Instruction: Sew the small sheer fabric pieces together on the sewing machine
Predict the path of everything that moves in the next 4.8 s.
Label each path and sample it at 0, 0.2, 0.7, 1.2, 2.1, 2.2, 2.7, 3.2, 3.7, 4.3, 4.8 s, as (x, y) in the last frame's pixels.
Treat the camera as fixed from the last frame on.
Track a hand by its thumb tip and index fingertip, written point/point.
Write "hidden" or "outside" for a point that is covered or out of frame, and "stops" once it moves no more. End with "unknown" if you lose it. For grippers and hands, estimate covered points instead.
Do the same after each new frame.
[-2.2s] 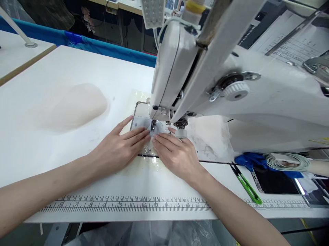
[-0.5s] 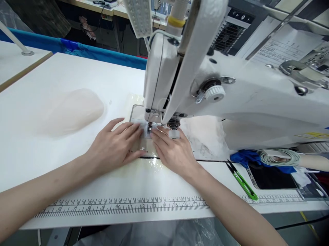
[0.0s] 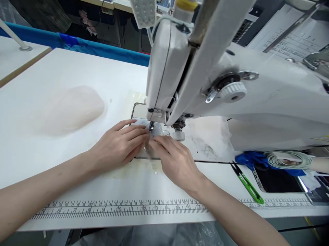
sheer pale pink fabric piece: (148, 152) (148, 152) (150, 150) (149, 150) (147, 153) (147, 152) (148, 149) (147, 145) (147, 143) (148, 139) (149, 137)
left hand: (142, 142)/(152, 138) (145, 144)/(152, 138) (150, 150)/(152, 136) (149, 150)/(152, 136) (139, 154)/(149, 147) (139, 155)/(148, 148) (140, 150)/(149, 141) (142, 149)/(150, 140) (146, 151)/(148, 137) (149, 146)/(148, 131) (146, 139)/(147, 124)
right hand: (165, 146)/(151, 144) (163, 146)/(154, 142) (160, 145)/(155, 139) (159, 144)/(154, 134) (156, 155)/(152, 156) (156, 155)/(151, 156) (157, 149)/(152, 150) (155, 148)/(151, 145) (154, 147)/(151, 140) (154, 141)/(153, 134) (157, 141)/(158, 137)

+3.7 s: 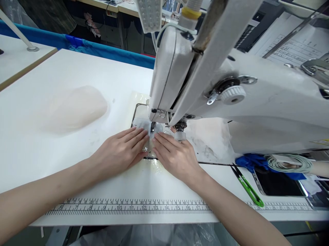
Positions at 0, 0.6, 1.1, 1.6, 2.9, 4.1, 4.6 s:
sheer pale pink fabric piece: (149, 143) (149, 140) (151, 138) (145, 156) (142, 162) (144, 161) (138, 159)
left hand: (147, 151)/(150, 137) (151, 146)/(150, 131) (148, 139)/(149, 124) (141, 146)/(145, 139) (144, 149)/(152, 143) (145, 147)/(152, 137) (152, 152)/(147, 147)
right hand: (155, 147)/(153, 141) (156, 142)/(154, 134) (159, 141)/(159, 138) (166, 143)/(156, 140) (151, 154)/(147, 156) (158, 143)/(156, 143) (144, 159)/(149, 158)

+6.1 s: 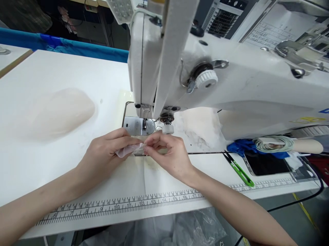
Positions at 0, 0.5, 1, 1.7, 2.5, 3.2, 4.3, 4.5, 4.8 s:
sheer pale pink fabric piece: (136, 154) (135, 156) (135, 159) (137, 150) (142, 150) (143, 147) (141, 150) (140, 146) (142, 141)
left hand: (136, 145)/(141, 145) (138, 146)/(137, 148) (138, 148)/(134, 154) (140, 146)/(138, 134) (138, 143)/(147, 135) (139, 141)/(148, 133) (130, 152)/(134, 154) (129, 138)/(134, 144) (142, 139)/(144, 138)
right hand: (145, 148)/(144, 146) (144, 153)/(142, 148) (145, 151)/(141, 151) (147, 140)/(144, 146) (155, 142)/(148, 135) (158, 139)/(151, 138) (151, 153)/(146, 147) (147, 147)/(147, 146) (151, 135)/(149, 138)

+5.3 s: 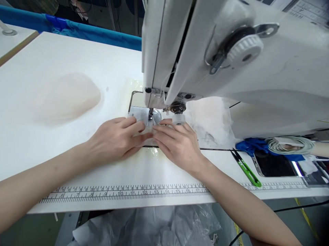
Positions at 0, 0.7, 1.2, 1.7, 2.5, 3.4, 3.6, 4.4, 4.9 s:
sheer pale pink fabric piece: (148, 133) (146, 132) (145, 131) (145, 130) (147, 129) (143, 128) (146, 130) (149, 129) (147, 132)
left hand: (146, 140)/(152, 134) (142, 135)/(153, 130) (138, 134)/(152, 131) (138, 131)/(151, 127) (146, 135)/(150, 121) (134, 124)/(149, 121) (136, 126)/(150, 125) (134, 132)/(154, 127) (136, 131)/(152, 124)
right hand: (157, 135)/(155, 138) (162, 129)/(155, 136) (153, 134)/(152, 129) (153, 132)/(153, 126) (154, 130)/(154, 127) (149, 138)/(148, 135) (154, 131)/(155, 131) (155, 128)/(157, 123) (155, 135)/(154, 127)

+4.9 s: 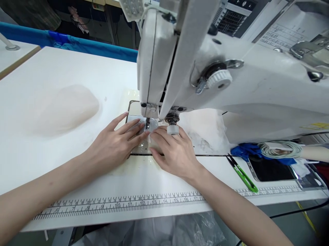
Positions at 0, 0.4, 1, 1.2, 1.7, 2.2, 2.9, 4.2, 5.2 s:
sheer pale pink fabric piece: (144, 140) (144, 141) (144, 140) (144, 140) (145, 138) (146, 136) (147, 139) (124, 168) (69, 111)
left hand: (133, 140)/(149, 133) (134, 139)/(147, 133) (137, 139)/(148, 131) (137, 137)/(148, 130) (138, 138)/(146, 130) (138, 133)/(146, 124) (141, 142)/(146, 133) (100, 169)/(111, 151) (49, 91)/(46, 78)
right hand: (153, 144)/(151, 135) (156, 138)/(151, 141) (157, 137)/(149, 138) (155, 136)/(150, 137) (150, 144)/(150, 139) (152, 138)/(150, 131) (150, 146)/(145, 145) (111, 171)/(107, 160) (99, 113)/(90, 95)

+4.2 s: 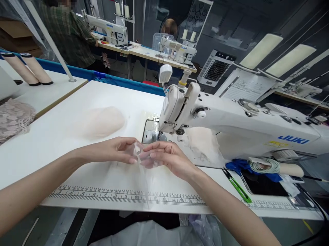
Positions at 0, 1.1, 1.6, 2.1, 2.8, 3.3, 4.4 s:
sheer pale pink fabric piece: (145, 166) (103, 124) (108, 120) (104, 122) stops
sheer pale pink fabric piece: (204, 143) (204, 143) (204, 143) (207, 146) (186, 178) (159, 175) (161, 167)
left hand: (136, 159)/(139, 151) (98, 109)/(97, 101) (113, 126)/(115, 106) (160, 169)/(174, 164) (182, 184)/(174, 178) (157, 152)/(151, 167) (163, 150)/(156, 157)
right hand: (151, 155)/(146, 151) (128, 126)/(122, 114) (153, 152)/(140, 147) (225, 156)/(219, 153) (182, 162)/(193, 177) (167, 161)/(178, 165) (162, 156)/(163, 157)

